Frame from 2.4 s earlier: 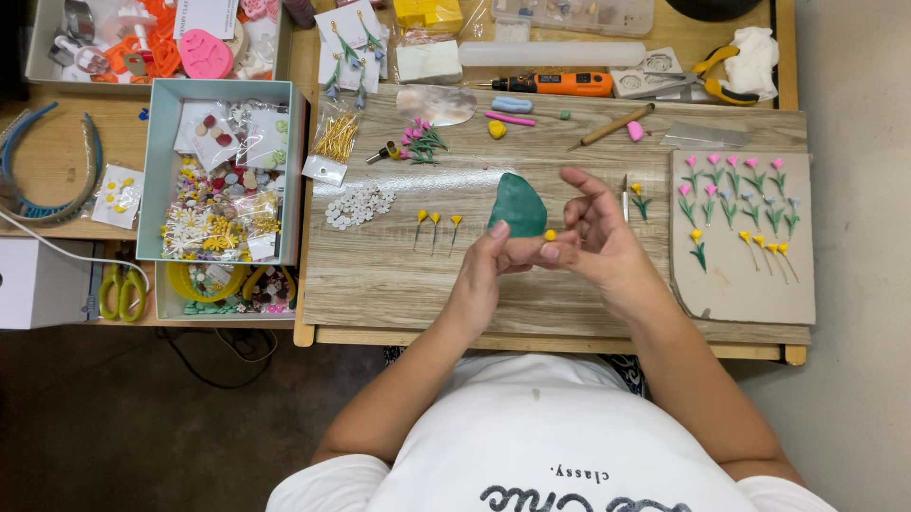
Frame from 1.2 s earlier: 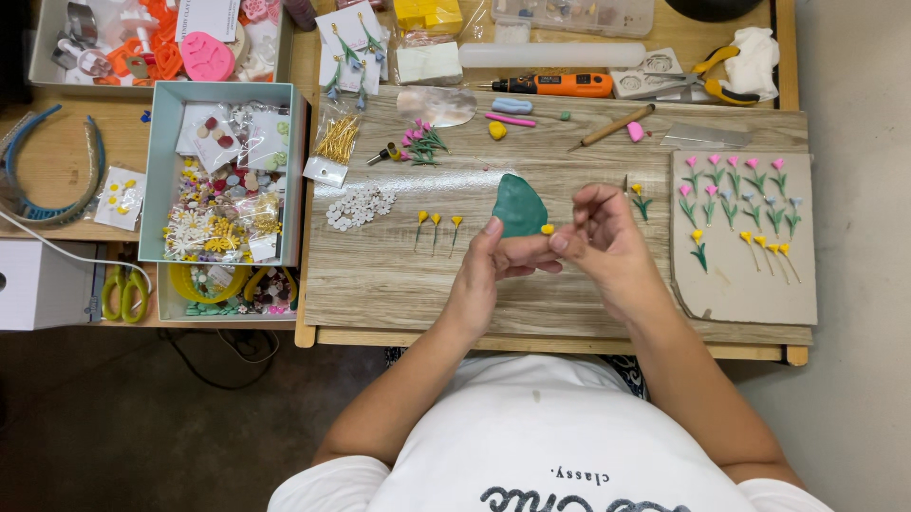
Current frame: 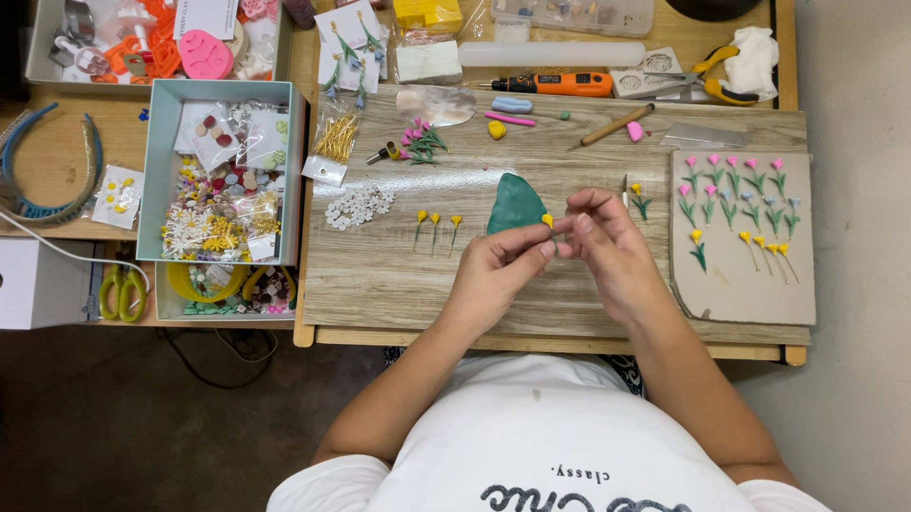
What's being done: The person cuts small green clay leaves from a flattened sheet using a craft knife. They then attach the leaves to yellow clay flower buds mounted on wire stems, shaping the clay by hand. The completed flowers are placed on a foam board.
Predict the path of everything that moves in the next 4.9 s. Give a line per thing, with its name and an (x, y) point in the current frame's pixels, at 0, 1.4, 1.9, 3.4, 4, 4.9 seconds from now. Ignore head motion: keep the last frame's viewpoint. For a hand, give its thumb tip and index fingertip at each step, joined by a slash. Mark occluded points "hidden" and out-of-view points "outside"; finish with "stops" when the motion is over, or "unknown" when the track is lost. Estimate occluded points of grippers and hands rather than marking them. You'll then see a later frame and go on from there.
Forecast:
yellow clay flower bud on wire stem: (549, 229) (556, 223) (556, 222) (538, 213) (551, 218) (559, 218)
left hand: (558, 248)/(560, 226) (511, 220)/(567, 226) (559, 243)/(563, 223) (546, 234)/(549, 225) (523, 229)/(561, 233) (511, 228)/(562, 230)
right hand: (580, 217)/(575, 201) (561, 221)/(592, 157) (564, 218)/(582, 164) (565, 231)/(572, 222) (553, 231)/(561, 184) (557, 233)/(571, 181)

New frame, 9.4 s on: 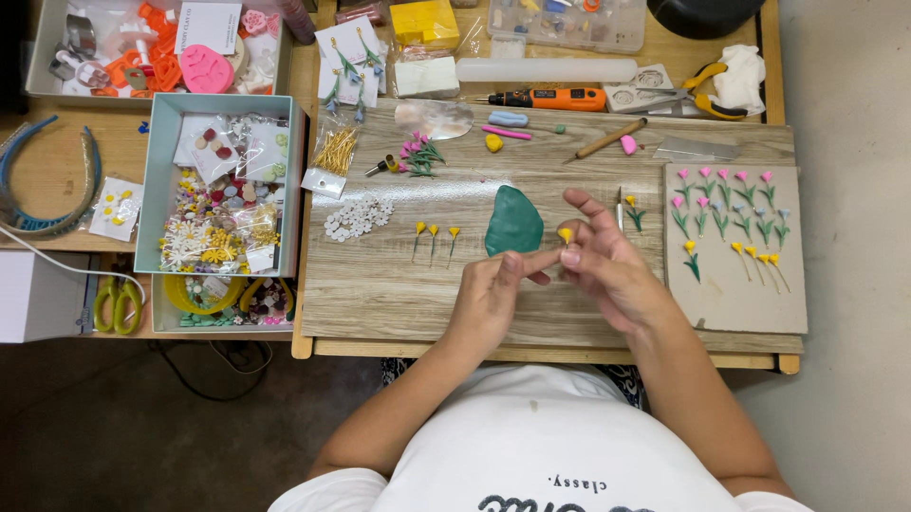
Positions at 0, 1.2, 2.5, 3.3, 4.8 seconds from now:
yellow clay flower bud on wire stem: (567, 242) (545, 235) (561, 238) stops
left hand: (509, 247)/(565, 252) (551, 253)/(552, 240) (539, 250)/(557, 230) (500, 246)/(535, 195) (473, 237)/(531, 199)
right hand: (567, 256)/(570, 194) (576, 242)/(570, 233) (557, 261)/(568, 215) (547, 265)/(580, 186) (560, 258)/(605, 180)

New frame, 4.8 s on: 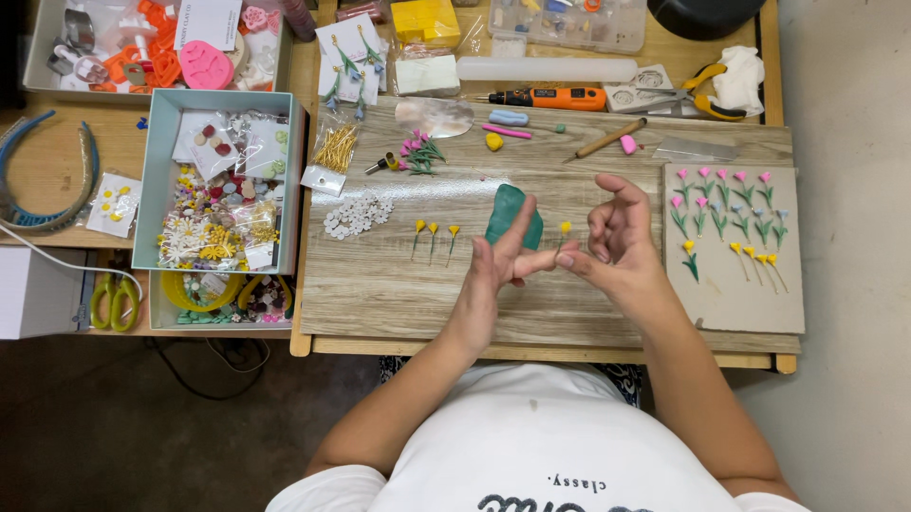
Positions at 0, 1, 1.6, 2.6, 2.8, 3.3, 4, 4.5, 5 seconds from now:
yellow clay flower bud on wire stem: (562, 238) (568, 235) (559, 235) (546, 230) (560, 225) (545, 231) (561, 240) (559, 246) (557, 250)
left hand: (474, 235)/(532, 198) (480, 234)/(538, 198) (498, 225)/(531, 200) (535, 245)/(519, 186) (527, 241)/(536, 203) (550, 246)/(554, 236) (534, 245)/(564, 251) (498, 237)/(565, 258) (501, 240)/(570, 262)
right hand: (560, 257)/(605, 180) (554, 257)/(599, 182) (557, 260)/(605, 184) (545, 261)/(542, 262) (556, 257)/(551, 265) (560, 258)/(560, 266) (555, 256)/(564, 218) stops

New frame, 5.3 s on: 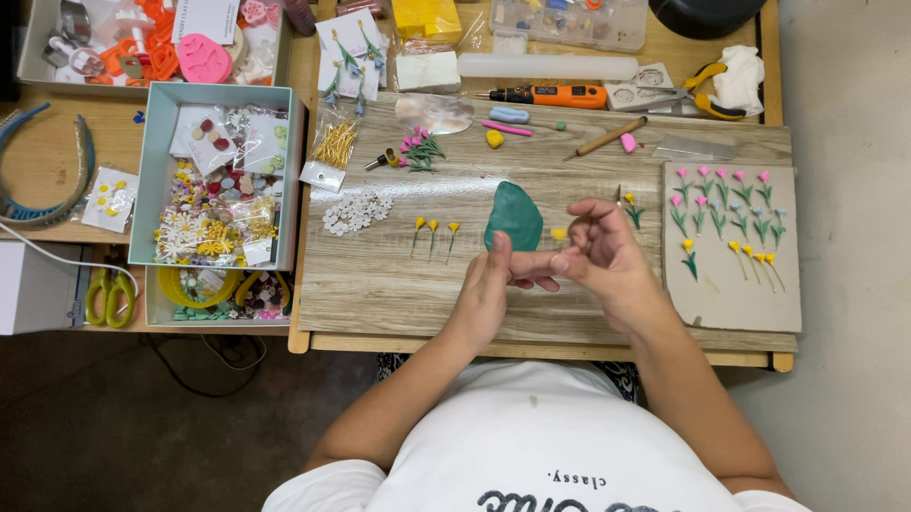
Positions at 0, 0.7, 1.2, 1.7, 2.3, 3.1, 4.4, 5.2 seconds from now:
yellow clay flower bud on wire stem: (558, 242) (561, 240) (571, 234) (565, 238) (571, 238) (570, 240) (568, 236) (443, 235)
left hand: (497, 232)/(569, 258) (496, 231)/(573, 252) (488, 227)/(567, 245) (488, 229)/(570, 249) (504, 234)/(567, 248) (560, 267)/(561, 249) (551, 257)/(563, 245) (370, 219)/(382, 206)
right hand: (557, 259)/(579, 206) (557, 256)/(584, 208) (571, 247)/(600, 204) (565, 252)/(596, 206) (569, 252)/(597, 202) (575, 248)/(570, 230) (566, 243)/(561, 239) (471, 247)/(473, 245)

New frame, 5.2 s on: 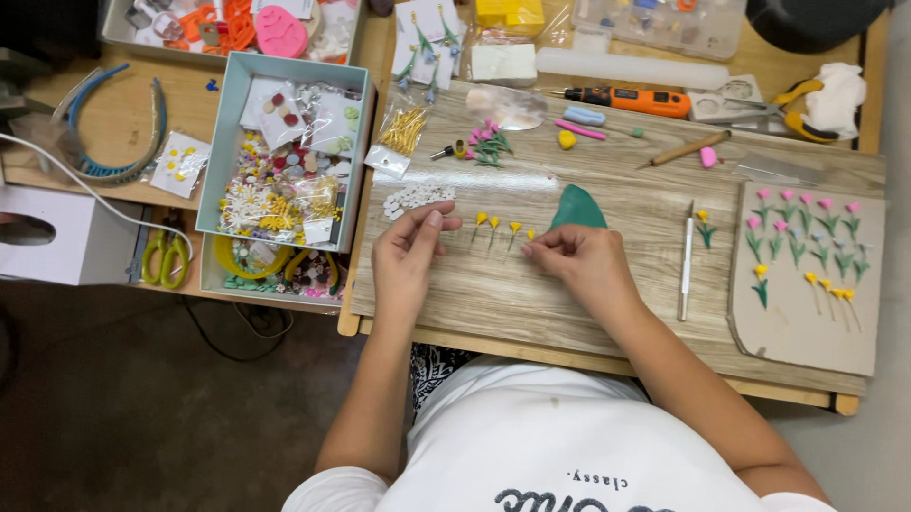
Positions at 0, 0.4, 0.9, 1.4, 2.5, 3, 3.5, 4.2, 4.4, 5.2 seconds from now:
yellow clay flower bud on wire stem: (530, 240) (508, 235) (529, 237) (529, 237) (529, 237) (529, 237) (529, 237) (529, 237) (529, 237) hidden
silver craft knife: (686, 263) (686, 263) (686, 263) (686, 263) (687, 244) (638, 226) (615, 264) (605, 272) (604, 277) (609, 329)
left hand: (439, 213)/(452, 201) (396, 216)/(412, 206) (515, 242)/(515, 262) (542, 270)/(521, 289) (564, 307)/(555, 308) (559, 306)/(552, 309) (557, 306)/(548, 309) (557, 306)/(548, 308) (556, 305)/(545, 309) (524, 246)/(532, 235)
right hand: (532, 249)/(533, 247) (522, 236)/(535, 247) (568, 241)/(571, 210) (588, 256)/(593, 257) (659, 250)/(701, 208) (606, 244)/(613, 241) (570, 258)/(572, 253) (563, 259)/(568, 260) (563, 262)/(570, 265) (561, 287)/(569, 288)

